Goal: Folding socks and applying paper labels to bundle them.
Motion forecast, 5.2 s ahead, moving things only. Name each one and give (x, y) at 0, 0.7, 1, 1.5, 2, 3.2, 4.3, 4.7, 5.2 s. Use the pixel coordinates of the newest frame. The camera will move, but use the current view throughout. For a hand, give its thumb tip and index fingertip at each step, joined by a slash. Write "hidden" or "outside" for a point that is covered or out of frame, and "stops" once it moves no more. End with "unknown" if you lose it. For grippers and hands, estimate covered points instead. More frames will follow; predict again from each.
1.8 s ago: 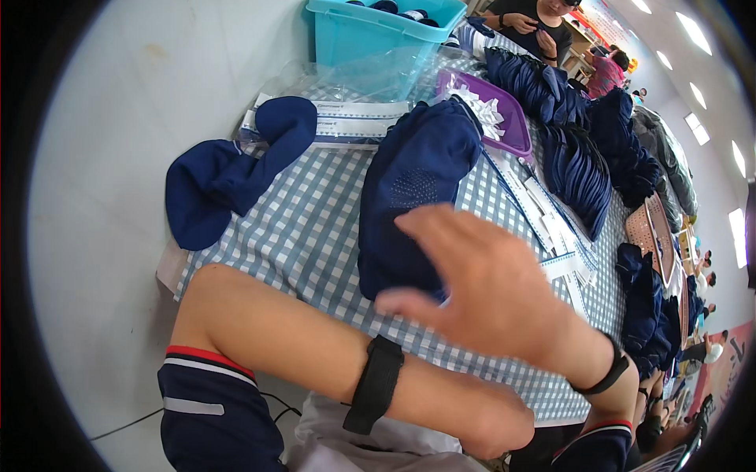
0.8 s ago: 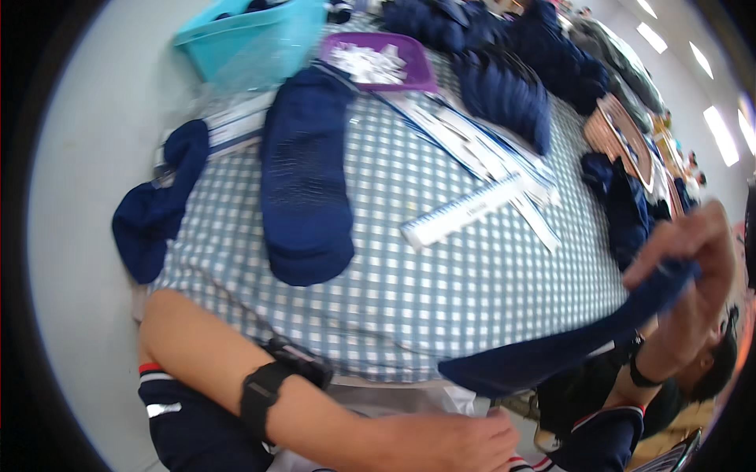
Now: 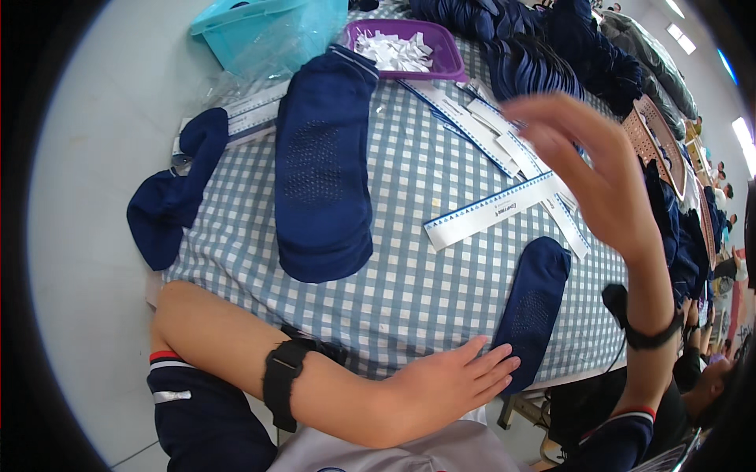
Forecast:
navy sock: (534, 313) (534, 313) (534, 313) hidden hidden (509, 341) (617, 269) stops
navy sock: (325, 165) (351, 151) (627, 231) (522, 310) (529, 301) (510, 335) (618, 267) stops
left hand: (461, 395)/(504, 374) (555, 364)/(627, 326) (523, 364)/(582, 232) (467, 405)/(462, 399) (478, 370)/(498, 363) (464, 378)/(465, 336) (553, 388)/(608, 341) (592, 460)/(640, 437) (558, 383)/(620, 313)
right hand: (527, 143)/(510, 117) (471, 96)/(495, 70) (688, 245)/(700, 223) (558, 230)/(556, 224) (562, 220)/(556, 220) (506, 381)/(508, 374) (643, 249)/(643, 229) (602, 172)/(606, 150) (576, 140)/(583, 112)

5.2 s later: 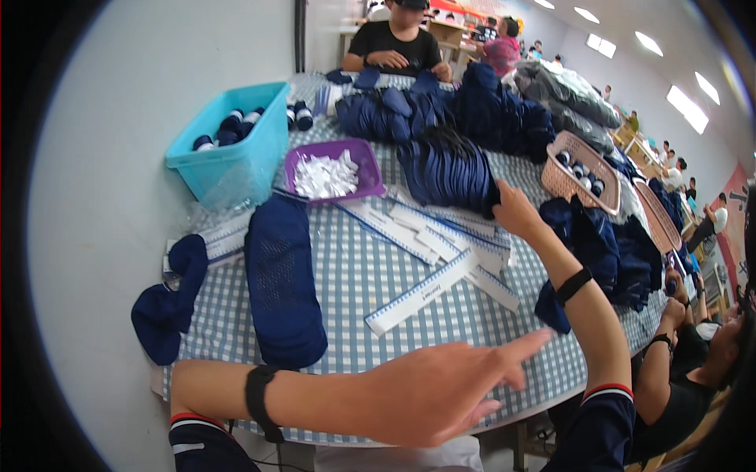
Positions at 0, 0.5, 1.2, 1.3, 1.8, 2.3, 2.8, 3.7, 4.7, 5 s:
navy satin eye mask: (487, 186) (589, 151) (455, 368) (455, 368) (455, 372) (457, 358) (463, 358) (463, 365) (453, 353) (453, 353)
white and blue paper label: (422, 291) (419, 275) stops
left hand: (490, 416)/(531, 350) (404, 337)/(405, 288) (430, 355)/(466, 307) (430, 357)/(469, 314) (436, 378)/(474, 339) (428, 374)/(478, 318) (428, 378)/(479, 326) (448, 389)/(473, 313) (421, 420)/(468, 382) (421, 418)/(467, 380)
right hand: (498, 206)/(500, 179) (619, 155)/(618, 140) (496, 343)/(481, 350) (492, 351)/(477, 358) (487, 367)/(465, 363) (501, 350)/(477, 346) (468, 375)/(429, 388) (470, 429)/(469, 423) (564, 285)/(569, 263) (565, 292)/(567, 271)

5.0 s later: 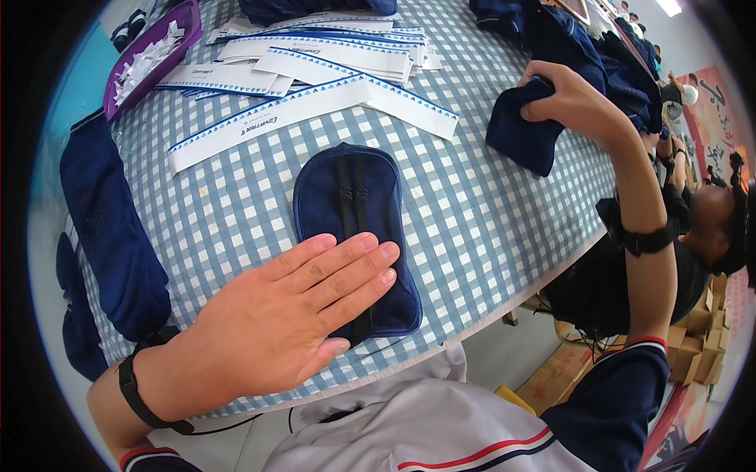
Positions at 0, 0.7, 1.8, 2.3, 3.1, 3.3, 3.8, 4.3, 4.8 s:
navy sock: (523, 130) (364, 224) (399, 277) (381, 230) hidden hidden hidden hidden hidden
navy sock: (523, 127) (364, 221) (399, 276) (360, 206) hidden hidden hidden hidden hidden
navy satin eye mask: (357, 230) (357, 230) (357, 230) (388, 316) (376, 247) (383, 250) (349, 253) (435, 263) (412, 295)
left hand: (337, 350)/(389, 276) (351, 346)/(382, 287) (333, 329)/(390, 244) (351, 341)/(405, 254) (350, 359)/(401, 305) (352, 362)/(404, 312) (337, 365)/(384, 340) (374, 312)/(392, 277) (361, 322)/(379, 303)
right hand: (530, 111)/(527, 82) (350, 170)/(337, 146) (348, 198)/(299, 145) (391, 188)/(362, 166) (419, 206)/(384, 187) (419, 224)/(380, 207) (400, 279)/(366, 274) (413, 302)/(402, 310) (402, 288)/(384, 278)

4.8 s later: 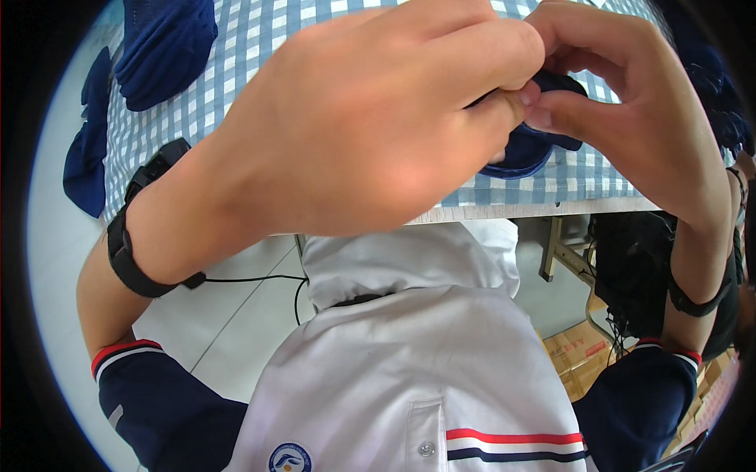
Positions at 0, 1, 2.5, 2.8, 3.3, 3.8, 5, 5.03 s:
navy satin eye mask: (537, 132) (567, 93) (432, 146) (446, 172) (407, 150) (424, 99) (394, 87) (393, 85)
left hand: (468, 135)/(510, 106) (456, 124)/(497, 102) (410, 209)/(426, 80) (425, 257)/(440, 110) (381, 246)/(427, 74) (425, 113)/(455, 48) (321, 92)/(426, 37) (326, 93)/(427, 38)
right hand: (544, 100)/(525, 77) (545, 107)/(519, 72) outside outside outside (463, 201)/(450, 173) (355, 288)/(354, 276) (356, 288)/(355, 276)

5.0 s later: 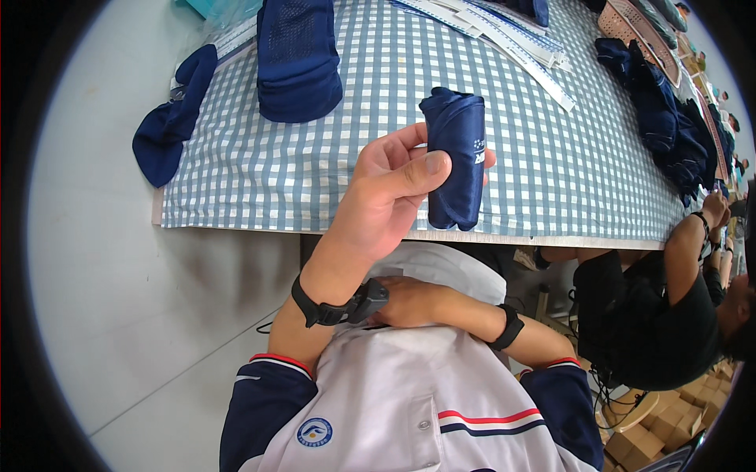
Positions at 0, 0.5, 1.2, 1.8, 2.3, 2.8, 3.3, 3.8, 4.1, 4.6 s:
navy satin eye mask: (456, 158) (465, 169) (492, 188) (520, 173) (564, 195) (547, 222) (606, 227) (575, 190) (569, 184) (561, 216)
white and blue paper label: hidden hidden (486, 227) (472, 183) (515, 159) (549, 189) (565, 262) (551, 228) (548, 203) (556, 219)
left hand: (442, 154)/(469, 137) (456, 172)/(472, 144) (475, 198)/(490, 165) (486, 193)/(494, 149) (526, 180)/(521, 165) (552, 223)/(536, 191) (525, 228)/(569, 215) (514, 247)/(535, 188) (518, 226)/(547, 172) (511, 194)/(529, 177)
right hand: (369, 321)/(368, 312) (454, 337)/(460, 325) (519, 186)/(543, 152) (488, 199)/(509, 140) (526, 221)/(553, 161) (547, 245)/(571, 175) (578, 265)/(593, 181) (578, 248)/(544, 144) (576, 234)/(550, 140) (588, 251)/(578, 173)

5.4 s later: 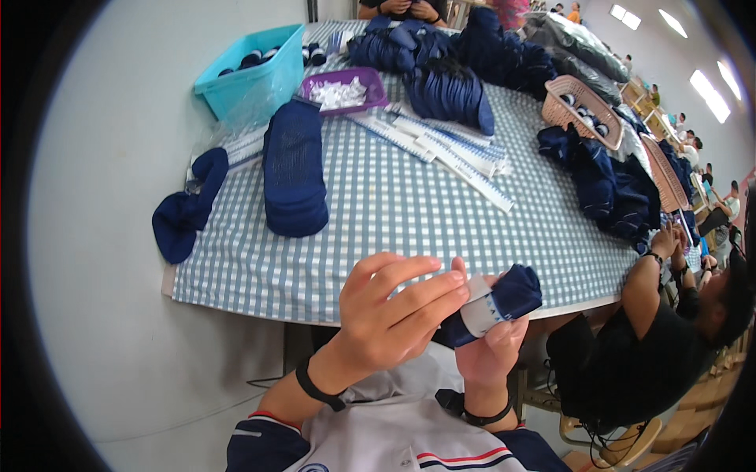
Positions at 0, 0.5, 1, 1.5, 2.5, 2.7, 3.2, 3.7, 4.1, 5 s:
navy satin eye mask: (490, 307) (494, 308) (489, 317) (483, 315) (494, 325) (508, 284) (592, 269) (492, 313) hidden hidden
white and blue paper label: (480, 310) (478, 312) (480, 320) (471, 318) (461, 339) (495, 293) (596, 268) (489, 316) hidden hidden
small white adhesive backing strip: hidden hidden hidden hidden (441, 300) (488, 336) (432, 205) hidden hidden hidden
navy sock: (294, 163) (294, 163) (294, 163) (294, 163) (294, 163) (294, 163) (294, 163) (294, 163) (294, 163) (295, 145)
left hand: (447, 300)/(460, 297) (444, 305)/(458, 302) (456, 307)/(461, 306) (447, 304)/(455, 304) (434, 304)/(439, 303) (467, 323)/(468, 328) (404, 193)/(413, 187) (471, 303)/(503, 278) (283, 24)/outside (279, 140)/(256, 82)
right hand: (502, 328)/(497, 273) (488, 326)/(505, 283) (497, 342)/(491, 279) (497, 342)/(486, 278) (477, 362)/(486, 298) (504, 310)/(496, 251) (607, 272)/(600, 239) (500, 284)/(483, 268) (500, 329)/(469, 259) (335, 109)/(342, 91)

